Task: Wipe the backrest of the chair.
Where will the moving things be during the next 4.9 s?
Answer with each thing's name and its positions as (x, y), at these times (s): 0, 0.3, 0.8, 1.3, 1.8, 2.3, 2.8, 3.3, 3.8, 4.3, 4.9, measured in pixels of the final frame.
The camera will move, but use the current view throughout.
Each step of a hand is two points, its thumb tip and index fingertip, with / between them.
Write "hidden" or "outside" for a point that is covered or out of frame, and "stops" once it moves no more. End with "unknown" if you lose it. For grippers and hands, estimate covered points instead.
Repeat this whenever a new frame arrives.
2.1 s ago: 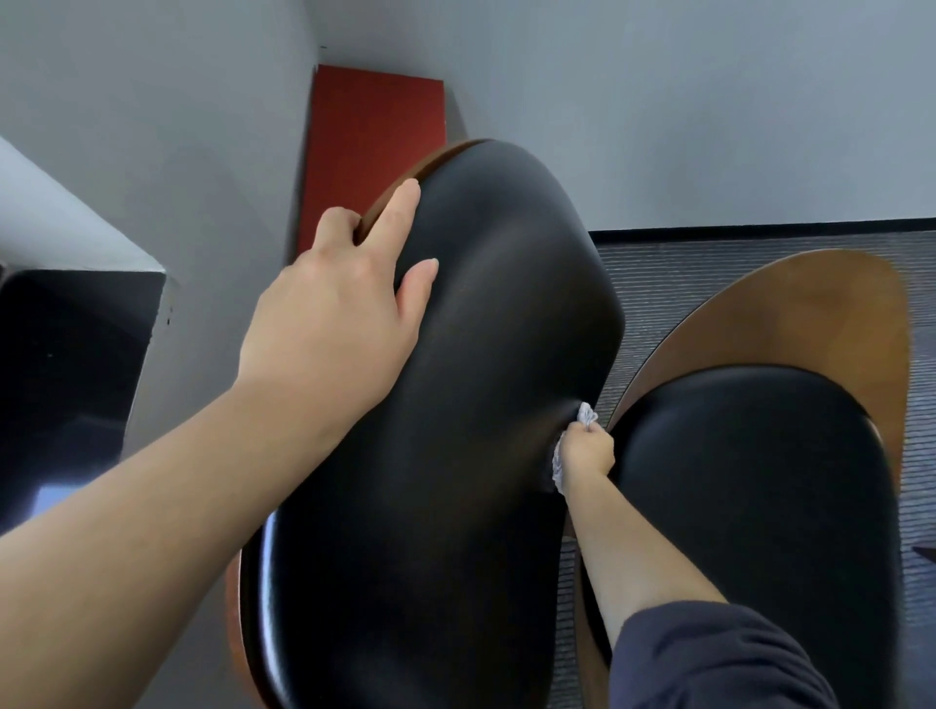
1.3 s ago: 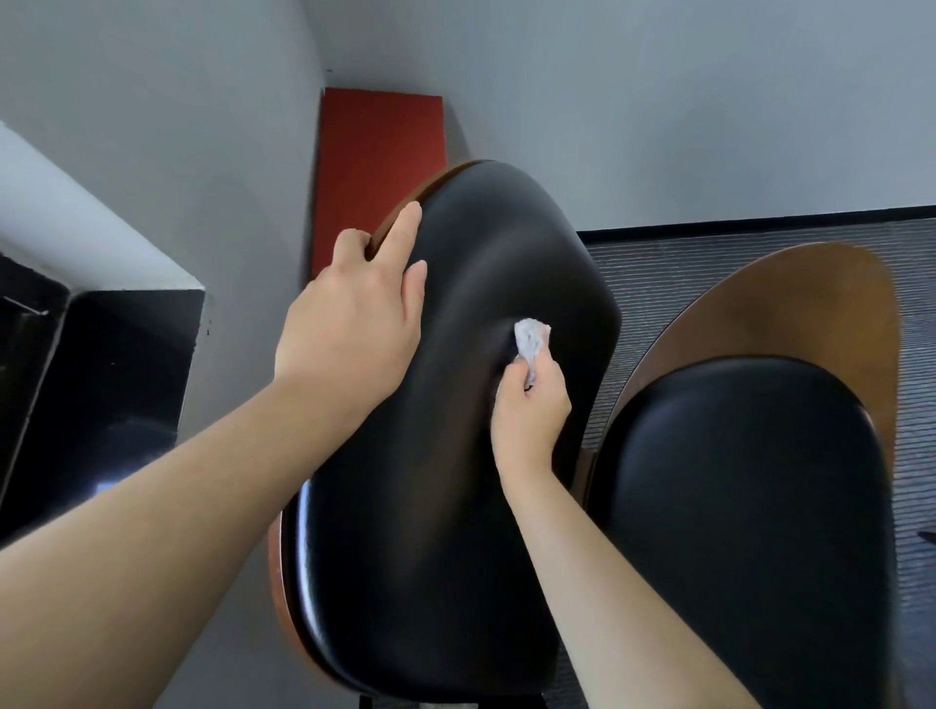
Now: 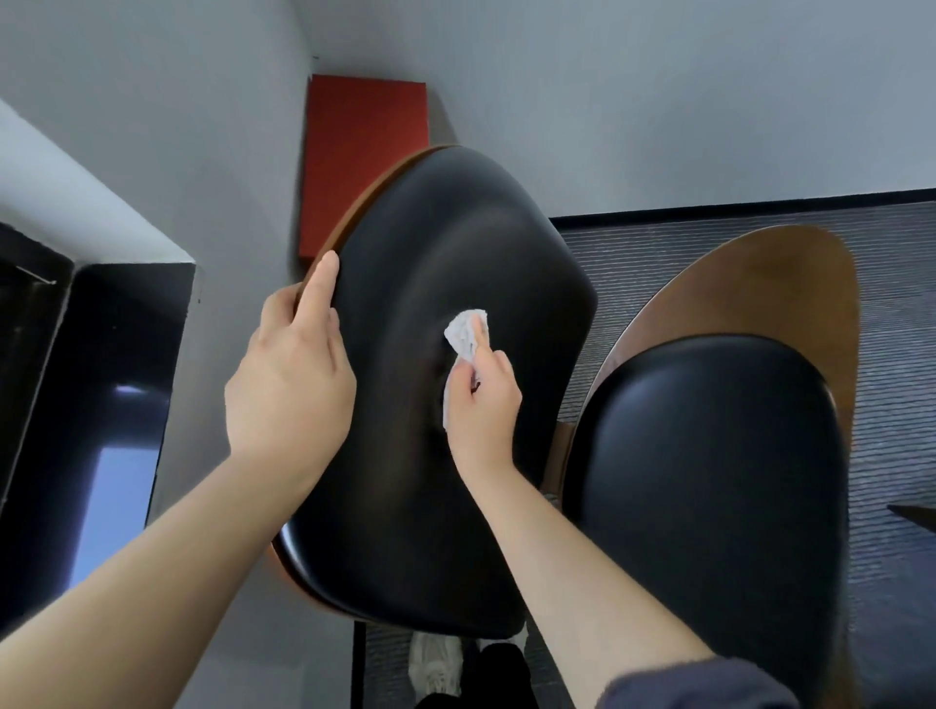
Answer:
small light grey patterned rag: (464, 355) (493, 359) (512, 388) (538, 445) (549, 427) (538, 439) (491, 391) (453, 387) (414, 412) (472, 441) (531, 517)
left hand: (325, 312)/(321, 252) (339, 310)/(320, 249) (343, 313)/(320, 248) (345, 314)/(322, 250) (345, 310)/(323, 245) (344, 308)/(317, 246) (342, 315)/(319, 253) (336, 310)/(329, 248) (295, 359)/(304, 300) (323, 367)/(302, 301) (321, 364)/(301, 300)
right hand: (468, 359)/(470, 319) (491, 367)/(501, 328) (509, 394)/(514, 365) (546, 432)/(535, 437) (560, 406)/(547, 421) (547, 423)/(541, 434) (483, 398)/(476, 375) (449, 402)/(449, 374) (423, 437)/(408, 405) (473, 461)/(472, 428) (534, 490)/(524, 512)

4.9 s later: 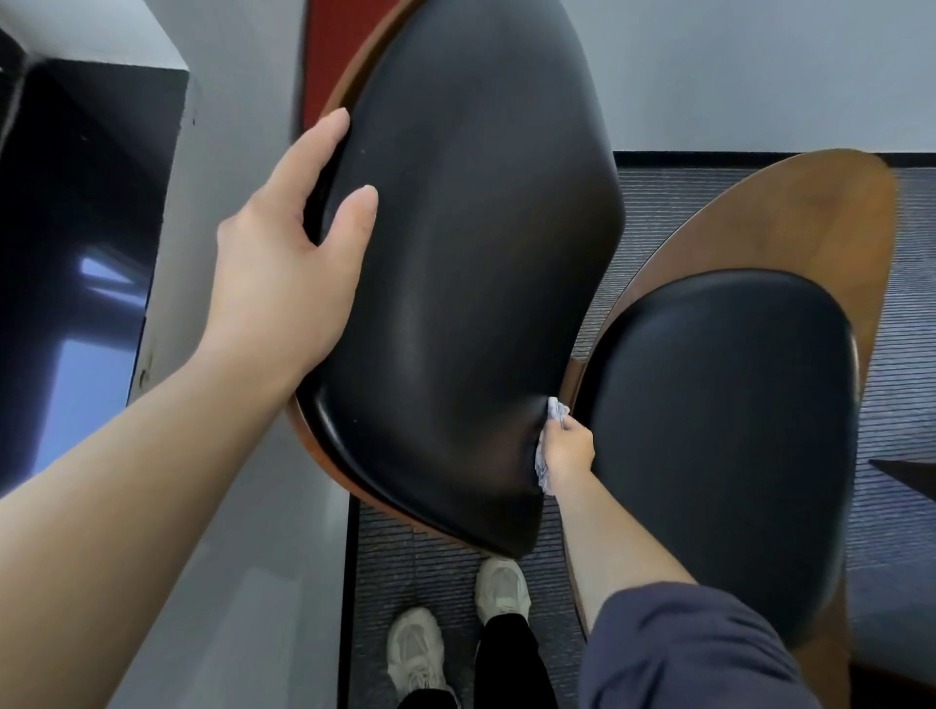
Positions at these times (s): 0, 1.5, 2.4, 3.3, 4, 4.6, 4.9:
small light grey patterned rag: (547, 440) (475, 365) (408, 389) (540, 439) (542, 498) (472, 518) (416, 480)
left hand: (361, 181)/(337, 94) (354, 180)/(336, 98) (330, 175)/(341, 108) (382, 272)/(321, 167) (384, 270)/(321, 163) (377, 272)/(324, 169) (335, 254)/(312, 156)
right hand: (551, 413)/(540, 434) (471, 378)/(468, 334) (427, 420)/(419, 348) (537, 451)/(532, 417) (548, 490)/(536, 456) (496, 506)/(503, 465) (439, 462)/(441, 410)

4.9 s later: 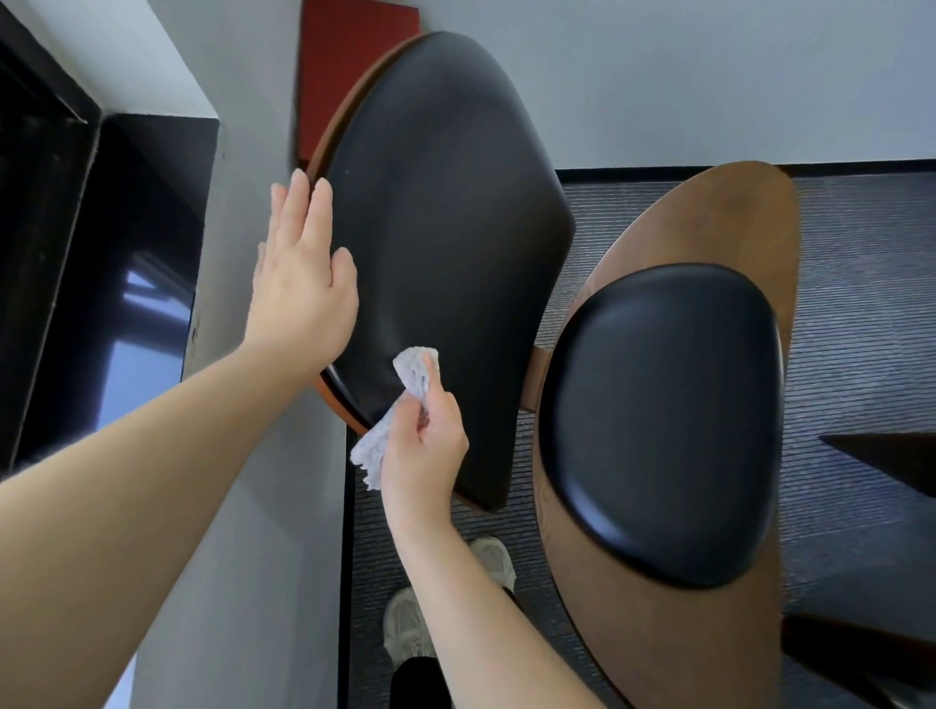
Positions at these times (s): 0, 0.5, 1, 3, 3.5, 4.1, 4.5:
small light grey patterned rag: (395, 417) (411, 399) (510, 458) (528, 386) (536, 356) (531, 369) (521, 379)
left hand: (331, 244)/(313, 178) (346, 255)/(318, 185) (470, 327)/(473, 268) (519, 396)/(530, 351) stops
right hand: (412, 402)/(413, 365) (424, 385)/(426, 348) (517, 447)/(502, 431) (532, 377)/(520, 374) (545, 349)/(533, 348) (542, 365)/(530, 364) (526, 373)/(520, 366)

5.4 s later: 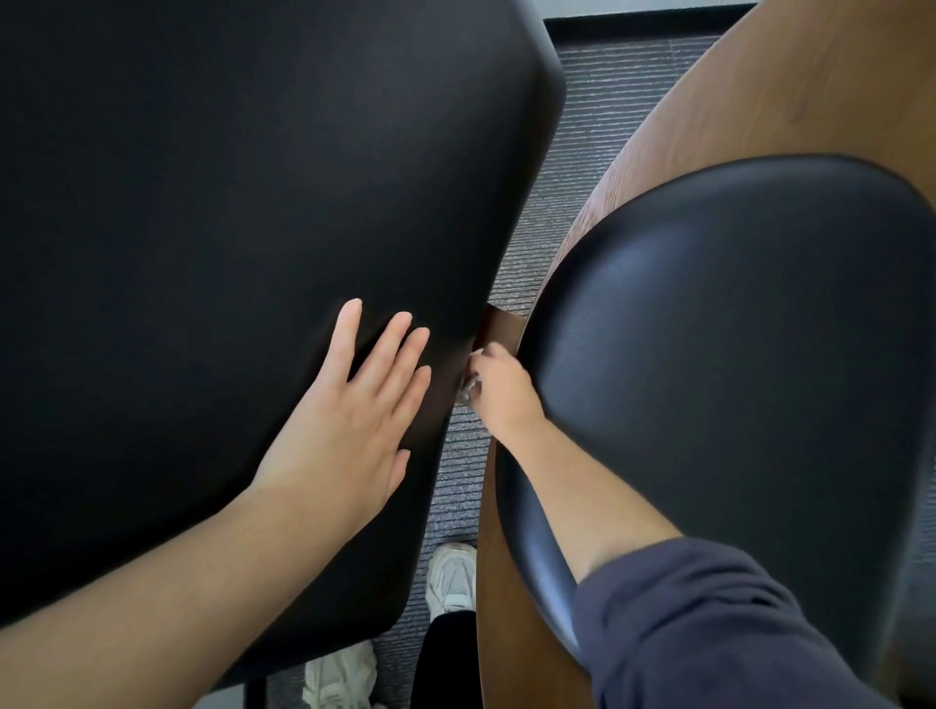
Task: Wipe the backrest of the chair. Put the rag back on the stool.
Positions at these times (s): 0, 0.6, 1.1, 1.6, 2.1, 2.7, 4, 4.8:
small light grey patterned rag: (469, 387) (441, 429) (397, 602) (281, 676) outside outside outside outside
left hand: (423, 442)/(444, 349) (304, 438)/(355, 328) (156, 545)/(231, 397) outside/(70, 399) outside/(70, 428) outside outside outside
right hand: (475, 392)/(468, 376) (456, 428)/(435, 413) (426, 613)/(400, 609) (317, 636)/(285, 640) (400, 691)/(376, 672) outside outside outside

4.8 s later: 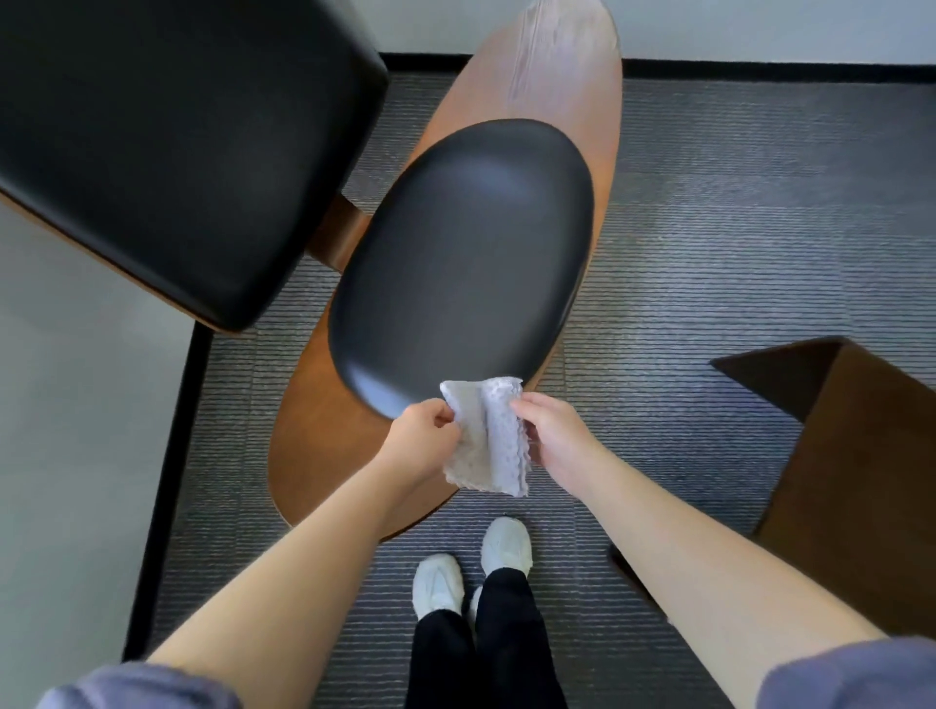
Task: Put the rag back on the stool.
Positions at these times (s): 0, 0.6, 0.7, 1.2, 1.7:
small light grey patterned rag: (486, 434) (674, 457) (738, 472) (868, 505) (879, 496)
left hand: (447, 427)/(456, 432) (658, 430)/(641, 438) (716, 436)/(698, 449) (818, 508)/(838, 493) (845, 479)/(838, 453)
right hand: (510, 405)/(496, 409) (704, 419)/(692, 444) (773, 435)/(777, 468) (912, 482)/(903, 496) (914, 481)/(934, 479)

